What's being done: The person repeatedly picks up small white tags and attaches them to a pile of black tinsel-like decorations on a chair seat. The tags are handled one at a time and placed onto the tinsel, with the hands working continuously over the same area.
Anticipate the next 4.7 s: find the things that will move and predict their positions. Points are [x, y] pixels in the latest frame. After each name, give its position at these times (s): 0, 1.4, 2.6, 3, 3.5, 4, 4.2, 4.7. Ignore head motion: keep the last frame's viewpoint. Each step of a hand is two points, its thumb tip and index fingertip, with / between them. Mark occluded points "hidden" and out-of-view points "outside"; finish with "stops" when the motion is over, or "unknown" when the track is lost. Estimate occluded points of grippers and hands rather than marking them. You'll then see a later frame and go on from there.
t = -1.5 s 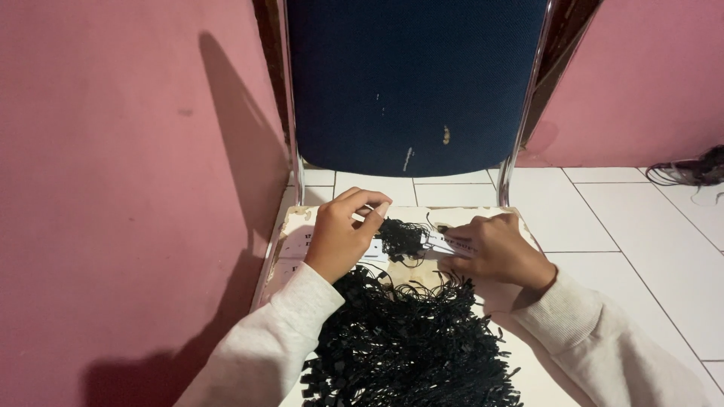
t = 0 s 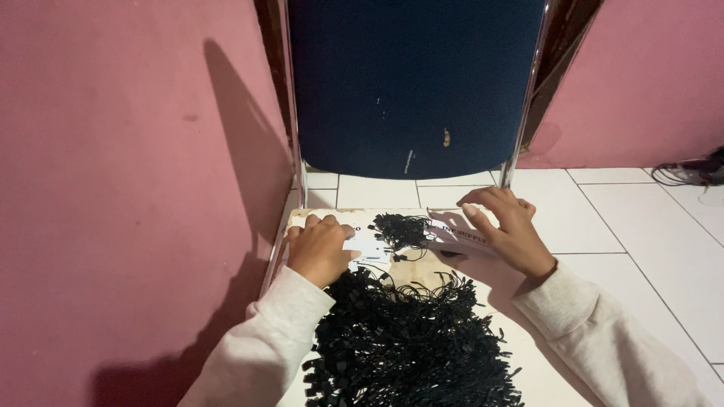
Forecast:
white printed hang tag: [358, 243] [412, 247] [365, 213] [368, 213] [369, 220] [371, 220] [370, 223] [388, 268]
black tag string: hidden hidden hidden hidden hidden hidden [404, 293] [415, 261]
left hand: [353, 254]/[352, 240] [410, 248]/[406, 248] [366, 216]/[356, 204] [368, 220]/[360, 205] [371, 223]/[359, 218] [372, 224]/[360, 216] [372, 226]/[361, 214] [382, 264]/[380, 267]
right hand: [465, 207]/[460, 204] [423, 224]/[412, 225] [388, 321]/[386, 325] [392, 326]/[383, 321] [412, 326]/[399, 320] [400, 327]/[402, 330] [410, 295]/[409, 301] [425, 264]/[427, 257]

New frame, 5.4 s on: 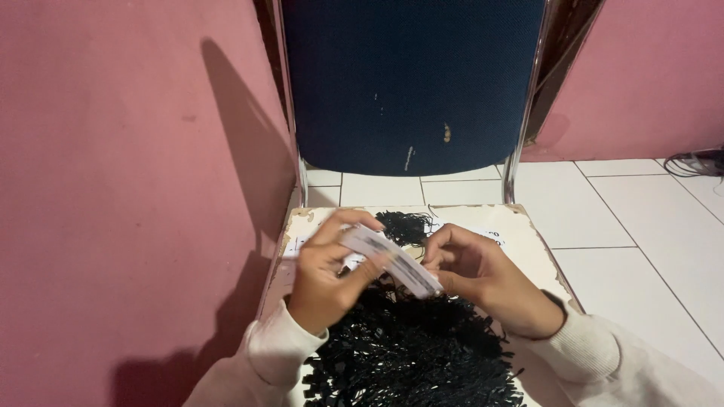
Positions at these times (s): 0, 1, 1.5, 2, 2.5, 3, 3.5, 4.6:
white printed hang tag: [391, 260] [394, 242] [416, 258] [426, 267] [424, 266] [417, 262] [436, 260] [419, 304]
black tag string: [431, 271] [407, 280] [410, 278] [418, 286] [421, 260] [399, 233] [395, 233] [429, 271]
left hand: [387, 256]/[390, 249] [387, 254]/[389, 239] [408, 275]/[415, 268] [407, 273]/[414, 259] [420, 286]/[425, 272] [361, 237]/[367, 226] [348, 235]/[360, 222] [414, 280]/[418, 273]
right hand: [421, 279]/[427, 267] [433, 279]/[413, 277] [421, 278]/[416, 273] [420, 284]/[435, 299] [426, 275]/[423, 251] [443, 247]/[456, 244] [440, 242]/[452, 238] [446, 273]/[443, 267]

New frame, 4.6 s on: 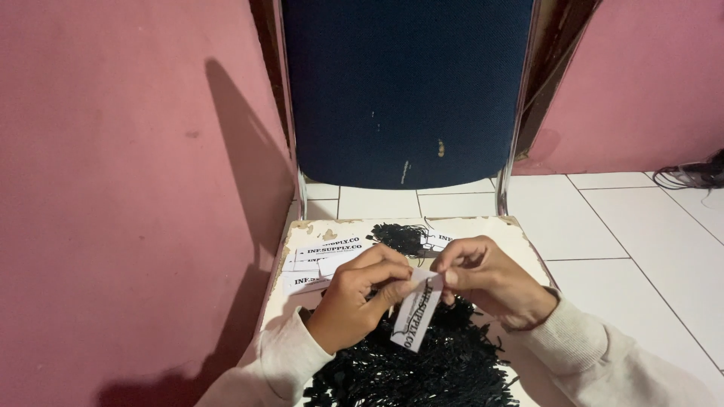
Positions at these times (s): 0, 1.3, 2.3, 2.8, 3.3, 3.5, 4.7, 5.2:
white printed hang tag: [417, 309] [456, 225] [454, 238] [465, 245] stops
white printed hang tag: [338, 262] [338, 262] [338, 262] [338, 262] [338, 262] [338, 262] [338, 262] [355, 259]
large pile of black tag strings: [407, 362] [407, 362] [407, 362] [407, 362] [412, 370] [414, 375] [392, 390] [396, 379]
black tag string: [427, 277] [416, 259] [409, 238] hidden hidden hidden hidden hidden
left hand: [413, 286]/[417, 279] [400, 276]/[401, 263] [381, 236]/[388, 232] [387, 262]/[396, 254] [390, 332]/[400, 314] [390, 351]/[400, 331] [312, 350]/[361, 347] [347, 276]/[340, 253]
right hand: [443, 280]/[441, 274] [468, 225]/[450, 202] [456, 255]/[446, 234] [453, 247]/[442, 239] [449, 308]/[408, 297] [457, 327]/[419, 316] [435, 360]/[409, 360] [460, 287]/[413, 286]

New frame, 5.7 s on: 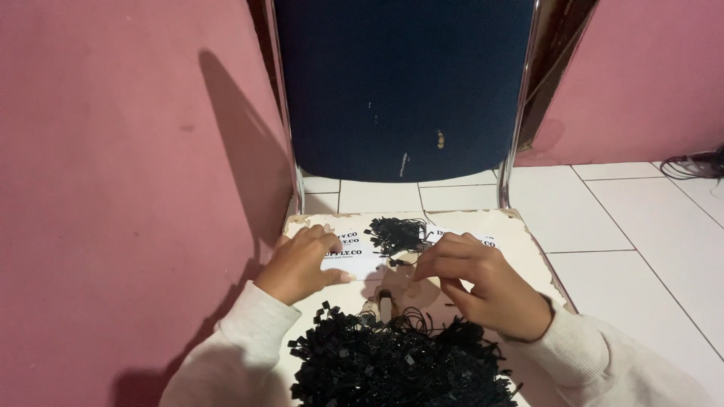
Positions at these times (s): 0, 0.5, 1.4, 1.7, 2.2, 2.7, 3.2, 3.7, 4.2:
white printed hang tag: [353, 267] [385, 266] [332, 237] [350, 251] [389, 327] [371, 306] [373, 308] [374, 309] [381, 343]
left hand: [351, 278]/[341, 252] [357, 253]/[363, 258] [362, 251]/[342, 214] [374, 269]/[367, 243] [407, 343]/[401, 317] [371, 315]/[377, 305] [377, 317]/[382, 303] [377, 317]/[381, 306] [409, 366]/[402, 344]
right hand: [454, 283]/[415, 282] [420, 272]/[401, 237] [401, 363]/[411, 355] [408, 356]/[407, 359] [419, 340]/[405, 344] [431, 344]/[410, 358] [406, 355]/[397, 360] [399, 362]/[396, 364] [411, 354]/[404, 349]

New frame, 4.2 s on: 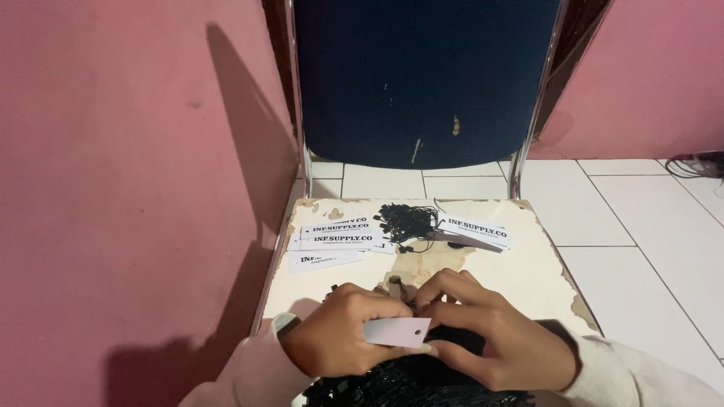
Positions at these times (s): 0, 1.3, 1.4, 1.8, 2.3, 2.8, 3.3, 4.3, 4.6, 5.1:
white printed hang tag: [396, 331] [376, 337] [376, 337] [378, 336] [362, 327] [271, 282] [306, 251] [392, 305] [395, 309] [403, 321]
black tag string: hidden [413, 319] [413, 324] [410, 328] [396, 314] [310, 268] [346, 280] [413, 300] [409, 304] [418, 310]
left hand: [424, 355]/[416, 332] [403, 343]/[411, 319] [405, 338]/[413, 320] [413, 346]/[409, 331] [400, 324]/[398, 316] [289, 249]/[297, 250] [334, 241]/[341, 249] [407, 311]/[427, 280] [416, 322]/[433, 286] [408, 323]/[429, 289]
right hand: [427, 343]/[419, 338] [421, 339]/[405, 321] [416, 342]/[402, 329] [411, 347]/[404, 344] [414, 367]/[403, 349] [410, 374]/[412, 374] [458, 363]/[468, 373] [424, 302]/[420, 296] [415, 312]/[421, 310] [419, 321]/[407, 307]

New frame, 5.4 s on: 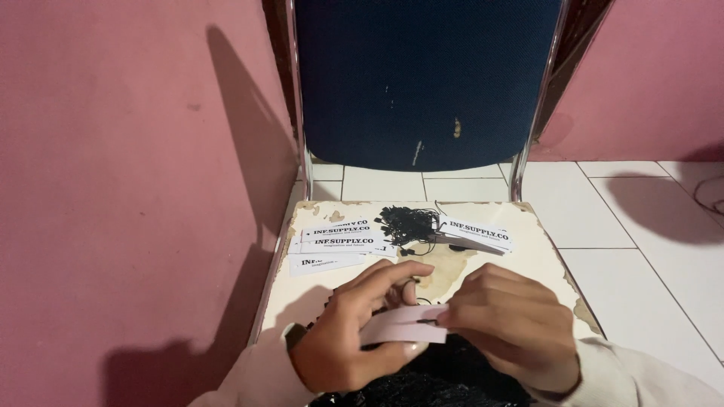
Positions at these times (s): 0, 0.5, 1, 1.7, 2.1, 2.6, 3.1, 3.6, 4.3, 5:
white printed hang tag: [403, 326] [420, 327] [417, 303] [431, 262] [466, 267] [468, 269] [471, 277] [469, 280] [469, 277] [463, 277]
black tag string: [427, 317] [434, 296] [426, 282] [377, 226] [414, 257] [416, 266] [417, 260] [419, 276] [416, 266] [413, 257]
left hand: [417, 344]/[432, 269] [418, 340]/[425, 313] [425, 284]/[428, 271] [345, 199]/[350, 201] [391, 243]/[392, 238] [390, 260]/[395, 264] [397, 243]/[397, 241] [413, 262]/[421, 256] [455, 286]/[439, 285] [401, 229]/[400, 234]
right hand: [443, 326]/[440, 318] [445, 320]/[440, 310] [436, 296]/[431, 273] [451, 264]/[431, 245] [478, 272]/[471, 260] [481, 286]/[468, 272] [487, 284]/[474, 281] [481, 290]/[468, 282] [476, 286]/[467, 283] [468, 284]/[464, 278]

